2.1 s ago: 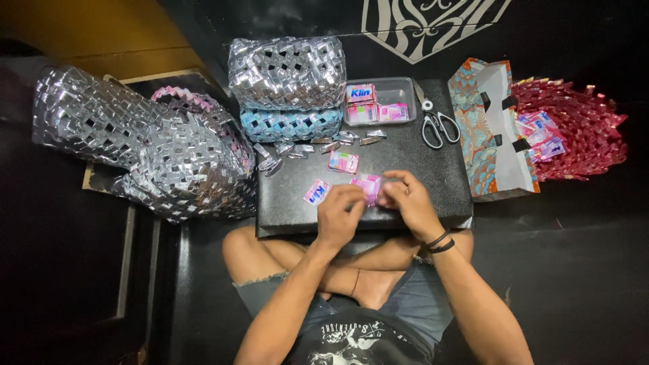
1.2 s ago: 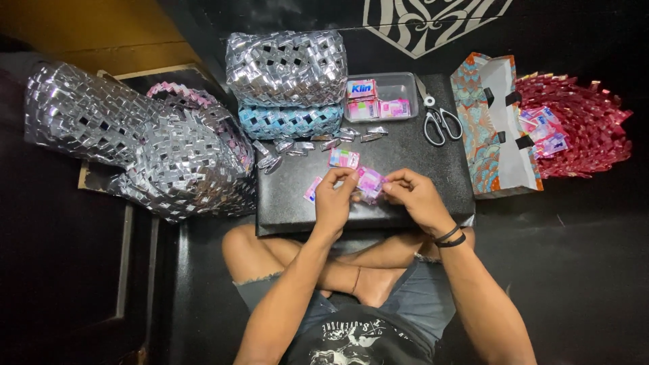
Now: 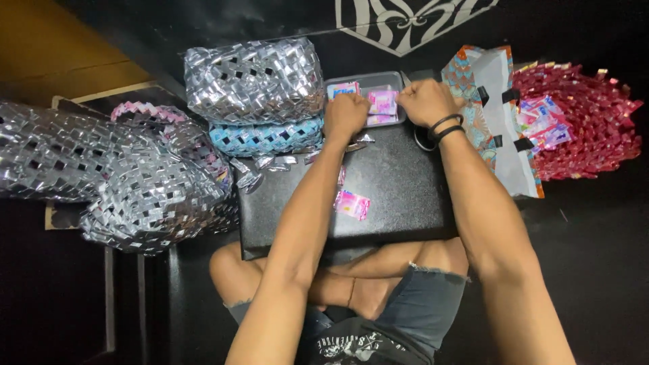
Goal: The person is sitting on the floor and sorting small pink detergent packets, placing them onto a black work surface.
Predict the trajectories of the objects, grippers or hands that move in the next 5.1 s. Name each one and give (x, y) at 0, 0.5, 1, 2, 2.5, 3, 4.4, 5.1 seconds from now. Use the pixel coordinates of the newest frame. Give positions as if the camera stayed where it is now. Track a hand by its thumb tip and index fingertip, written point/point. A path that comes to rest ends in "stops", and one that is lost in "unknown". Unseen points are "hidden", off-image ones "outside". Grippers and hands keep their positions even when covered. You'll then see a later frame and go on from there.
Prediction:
pink detergent packet: (353, 205) (353, 205) (353, 205) (353, 205) (358, 210) (358, 207) (344, 217) (365, 188)
left hand: (363, 105)/(366, 110) (364, 104)/(366, 110) (364, 110)/(366, 116) (363, 116)/(363, 120) (344, 222)/(346, 199) (344, 222)/(341, 202) (324, 222)/(331, 227) (342, 194)/(341, 185)
right hand: (406, 98)/(402, 104) (402, 98)/(401, 104) (400, 102)/(400, 109) (410, 91)/(413, 95) (365, 221)/(364, 205) (364, 224)/(365, 203) (358, 213)/(361, 197) (362, 202)/(365, 195)

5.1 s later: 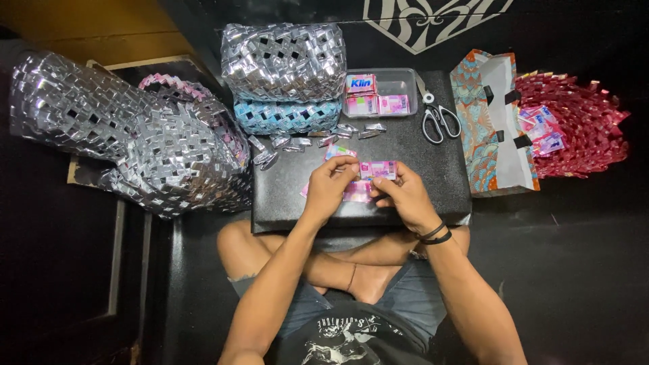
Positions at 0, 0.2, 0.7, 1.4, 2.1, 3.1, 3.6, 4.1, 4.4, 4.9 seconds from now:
pink detergent packet: (378, 170) (378, 169) (397, 107) stops
left hand: (357, 172)/(356, 164) (360, 173)/(358, 170) (380, 109)/(382, 111) (384, 101)/(383, 104) (381, 103)/(377, 105) (354, 205)/(354, 186) (353, 206)/(351, 196) (355, 202)/(362, 195) (354, 203)/(364, 195) (359, 185)/(354, 176)
right hand: (376, 181)/(378, 175) (376, 180)/(379, 174) (412, 106)/(415, 105) (418, 97)/(418, 105) (419, 90)/(421, 93) (372, 205)/(374, 186) (370, 206)/(374, 188) (379, 193)/(375, 185) (389, 196)/(373, 182) (379, 201)/(377, 195)

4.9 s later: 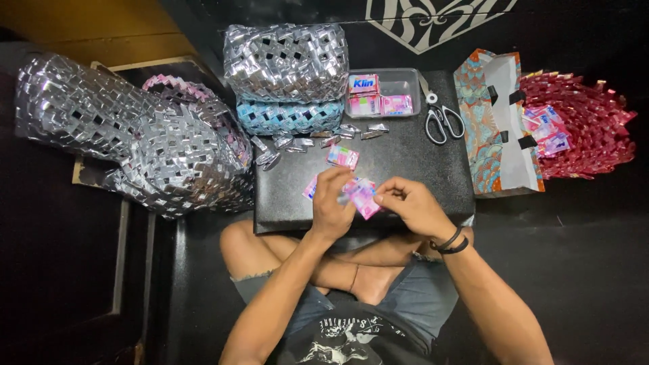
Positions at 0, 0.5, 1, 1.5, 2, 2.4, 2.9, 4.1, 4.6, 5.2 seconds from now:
pink detergent packet: (364, 198) (371, 190) (406, 99) (399, 105) stops
pink packet with green patch: hidden hidden (365, 186) (365, 186) (365, 186) (365, 186) (359, 202) (356, 201) (357, 198) (372, 192)
left hand: (359, 186)/(354, 177) (367, 196)/(366, 195) (392, 101)/(393, 101) (384, 104)/(382, 102) (382, 107)/(380, 106) (380, 139)/(379, 140) (349, 217)/(350, 206) (347, 207)/(346, 192) (347, 208)/(344, 192) (350, 208)/(346, 204)
right hand: (380, 202)/(377, 196) (380, 193)/(381, 178) (423, 93)/(426, 95) (417, 101)/(418, 106) (416, 100)/(419, 107) (406, 120)/(409, 125) (363, 212)/(363, 193) (357, 208)/(365, 192) (362, 204)/(371, 201) (384, 200)/(381, 202)

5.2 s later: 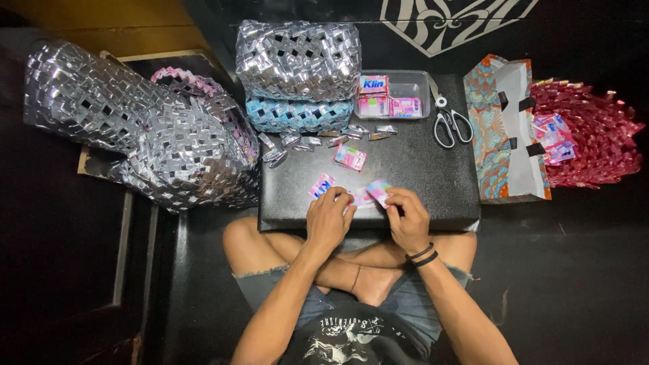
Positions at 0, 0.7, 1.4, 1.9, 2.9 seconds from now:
pink packet with green patch: (379, 192) (372, 204) (369, 210) (391, 198) (394, 206)
pink packet with green patch: (361, 198) (369, 207) (367, 213) (360, 192) (358, 196)
left hand: (355, 207)/(351, 203) (367, 202)/(367, 199) (364, 197)/(366, 201) (351, 187)/(351, 184) (357, 205)/(355, 188)
right hand: (390, 200)/(387, 202) (379, 195)/(382, 185) (376, 201)/(380, 203) (405, 189)/(410, 188) (397, 195)/(390, 188)

